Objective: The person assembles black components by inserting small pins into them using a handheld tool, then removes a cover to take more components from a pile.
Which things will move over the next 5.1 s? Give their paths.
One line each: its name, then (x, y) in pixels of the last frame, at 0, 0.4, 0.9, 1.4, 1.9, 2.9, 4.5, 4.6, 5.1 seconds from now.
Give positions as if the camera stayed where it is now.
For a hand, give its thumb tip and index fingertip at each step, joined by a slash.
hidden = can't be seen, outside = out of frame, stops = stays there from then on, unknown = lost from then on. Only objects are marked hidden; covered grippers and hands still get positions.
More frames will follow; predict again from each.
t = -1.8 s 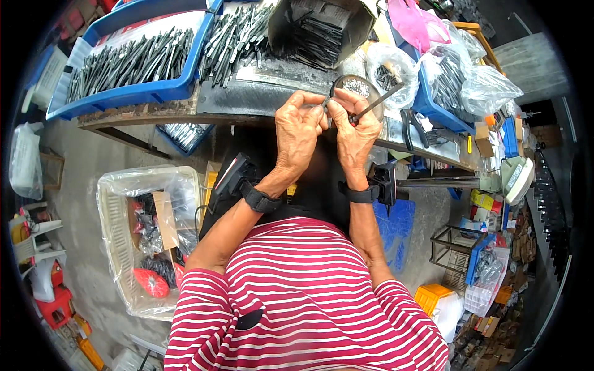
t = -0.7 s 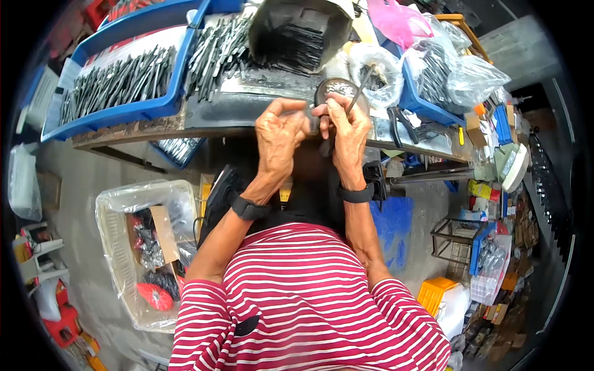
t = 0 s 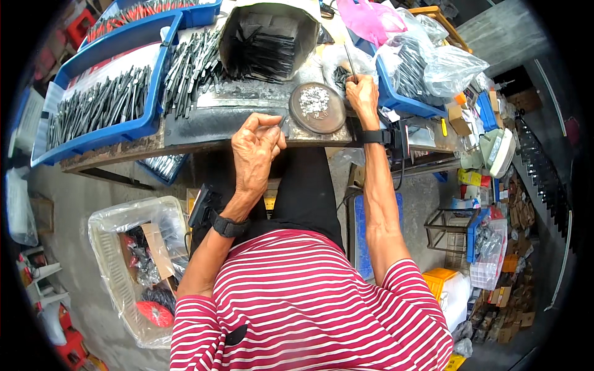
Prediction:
metal file with dark handle: (355, 76) (351, 75) (362, 79) (325, 108) (308, 123) (325, 120) (328, 127) (329, 125) (331, 114)
slim black pen-like component: (278, 124) (277, 123) (274, 123) (272, 123) (271, 125) (286, 143) (292, 145) (293, 141) (291, 125)
small black insert piece: hidden hidden hidden hidden (280, 133) (297, 132) (300, 137) (300, 134) (297, 119)
left hand: (279, 125)/(281, 121) (277, 125)/(279, 118) (275, 125)/(274, 119) (273, 127)/(272, 119) (274, 131)/(270, 123) (287, 150)/(283, 137) (293, 151)/(290, 138) (293, 148)/(293, 137) (288, 128)/(293, 122)
right hand: (348, 81)/(349, 81) (347, 81)/(355, 82) (353, 79)/(358, 83) (310, 113)/(304, 111) (286, 133)/(283, 132) (306, 118)/(302, 122) (308, 123)/(306, 127) (308, 119)/(307, 123) (306, 106)/(306, 109)

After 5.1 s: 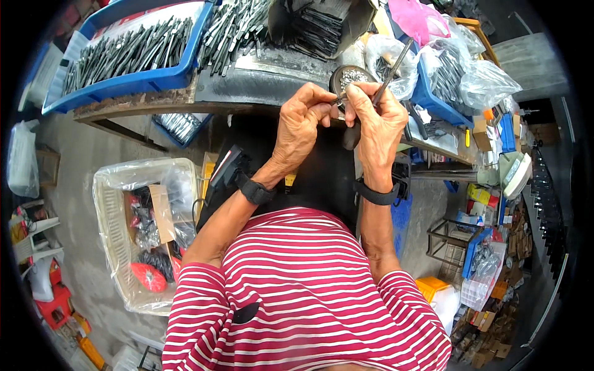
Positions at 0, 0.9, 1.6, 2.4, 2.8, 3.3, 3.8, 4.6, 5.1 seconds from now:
metal file with dark handle: (376, 99) (422, 67) (408, 69) (365, 98) (362, 102) (356, 106) (357, 98) (405, 167) (398, 331)
slim black pen-like component: (331, 103) (330, 91) (328, 90) (332, 96) (329, 101) (328, 103) (332, 108) (258, 22) hidden
small black insert piece: (340, 97) (341, 86) (335, 86) (339, 89) (336, 95) (334, 96) hidden hidden hidden
left hand: (328, 105)/(334, 100) (331, 94)/(330, 90) (332, 94)/(333, 91) (331, 99)/(334, 93) (327, 109)/(334, 100) (325, 106)/(330, 98) (333, 110)/(338, 103) (244, 34)/(257, 17) (243, 23)/(244, 12)
right hand: (353, 86)/(352, 90) (406, 57)/(406, 51) (382, 56)/(381, 54) (342, 100)/(349, 88) (341, 96)/(354, 83) (334, 103)/(337, 99) (343, 98)/(341, 111) (410, 156)/(391, 149) (367, 243)/(369, 243)

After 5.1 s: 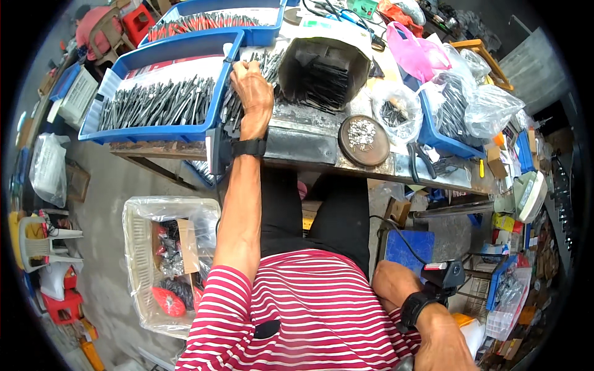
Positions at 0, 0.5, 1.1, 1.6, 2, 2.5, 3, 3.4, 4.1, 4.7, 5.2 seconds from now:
metal file with dark handle: (405, 365) (403, 365) (401, 366) (398, 356) (399, 335) (383, 149) (366, 158) (370, 158) (374, 155) (384, 151) (367, 162)
slim black pen-like component: hidden hidden hidden (295, 98) (284, 123) (299, 155) (307, 169) (313, 175) (315, 183) (328, 164) (330, 165)
left hand: (259, 79)/(259, 68) (304, 91)/(310, 79) (316, 93)/(315, 86) (293, 99)/(291, 98) (276, 106)/(277, 108) (301, 128)/(301, 129) (309, 143)/(308, 142) (317, 147)/(318, 148) (324, 157)/(322, 161) (336, 167)/(341, 161) (336, 168)/(336, 158)
right hand: (378, 281)/(381, 281) (379, 271)/(380, 276) (380, 277)/(381, 280) (384, 281)/(385, 284) (402, 298)/(387, 297) (369, 160)/(370, 151) (361, 162)/(367, 152) (364, 164)/(367, 156) (365, 164)/(368, 158) (370, 158)/(373, 157) (341, 169)/(341, 169)

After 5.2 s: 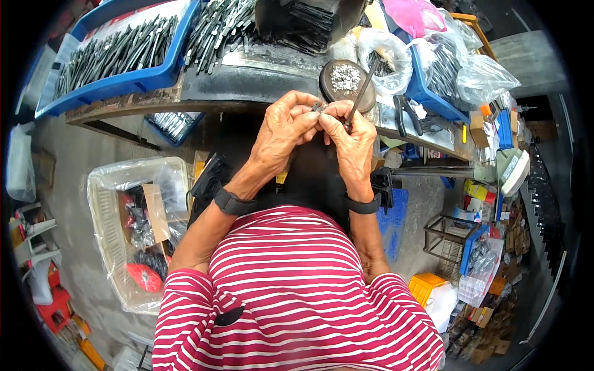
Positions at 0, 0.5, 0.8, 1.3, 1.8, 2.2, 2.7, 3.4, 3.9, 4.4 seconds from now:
metal file with dark handle: (355, 109) (347, 114) (336, 122) (346, 117) (350, 113) (349, 112) (348, 115) stops
left hand: (320, 113)/(319, 103) (316, 115)/(311, 101) (314, 117)/(311, 104) (313, 117)/(313, 109) (313, 116)/(315, 111) (317, 116)/(315, 110) (312, 119)/(310, 113) (306, 123)/(308, 116) (305, 122)/(304, 118) (305, 123)/(305, 123)
right hand: (325, 114)/(324, 116) (322, 122)/(322, 120) (320, 126)/(321, 121) (324, 122)/(323, 123) (326, 116)/(325, 118) (327, 117)/(325, 119) (324, 118)/(322, 120) (322, 123)/(319, 125) (318, 119)/(314, 123) (318, 121)/(313, 122)

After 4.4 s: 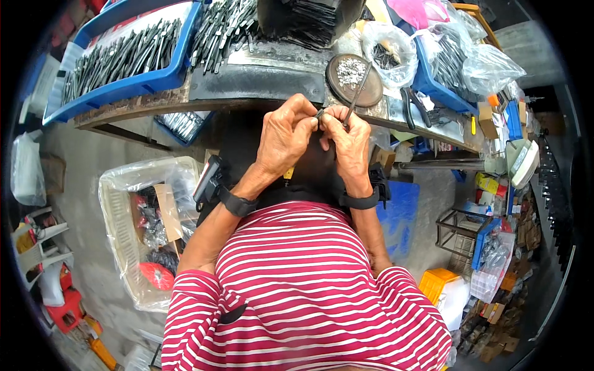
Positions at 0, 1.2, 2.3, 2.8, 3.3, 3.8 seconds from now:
metal file with dark handle: (352, 108) (354, 111) (307, 131) (423, 161) (382, 192) (333, 233)
slim black pen-like component: (316, 115) (312, 117) (283, 92) (279, 83) (273, 79) (273, 81)
left hand: (313, 118)/(313, 118) (313, 122)/(312, 117) (285, 93)/(283, 86) (281, 86)/(277, 79) (274, 81)/(270, 73) (274, 82)/(271, 75)
right hand: (326, 116)/(321, 117) (327, 111)/(322, 112) (300, 138)/(301, 133) (411, 162)/(409, 159) (374, 198)/(372, 199) (325, 238)/(321, 239)

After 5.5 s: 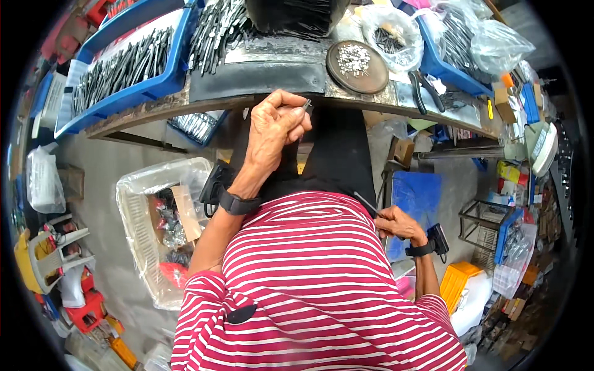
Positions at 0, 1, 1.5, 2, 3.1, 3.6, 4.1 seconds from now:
metal file with dark handle: (377, 211) (337, 181) (295, 151) (302, 148) (357, 108) (366, 70) (370, 66)
slim black pen-like component: (305, 107) hidden hidden hidden (296, 102) (288, 86) (288, 89)
left hand: (303, 108)/(304, 103) (315, 106)/(315, 96) (311, 92)/(318, 80) (315, 89)/(324, 81) (294, 106)/(296, 101) (285, 89)/(287, 84) (287, 89)/(289, 83)
right hand: (375, 219)/(382, 229) (330, 131)/(326, 131) (286, 172)/(290, 170) (295, 170)/(294, 166) (336, 122)/(331, 119) (346, 70)/(341, 68) (353, 69)/(348, 68)

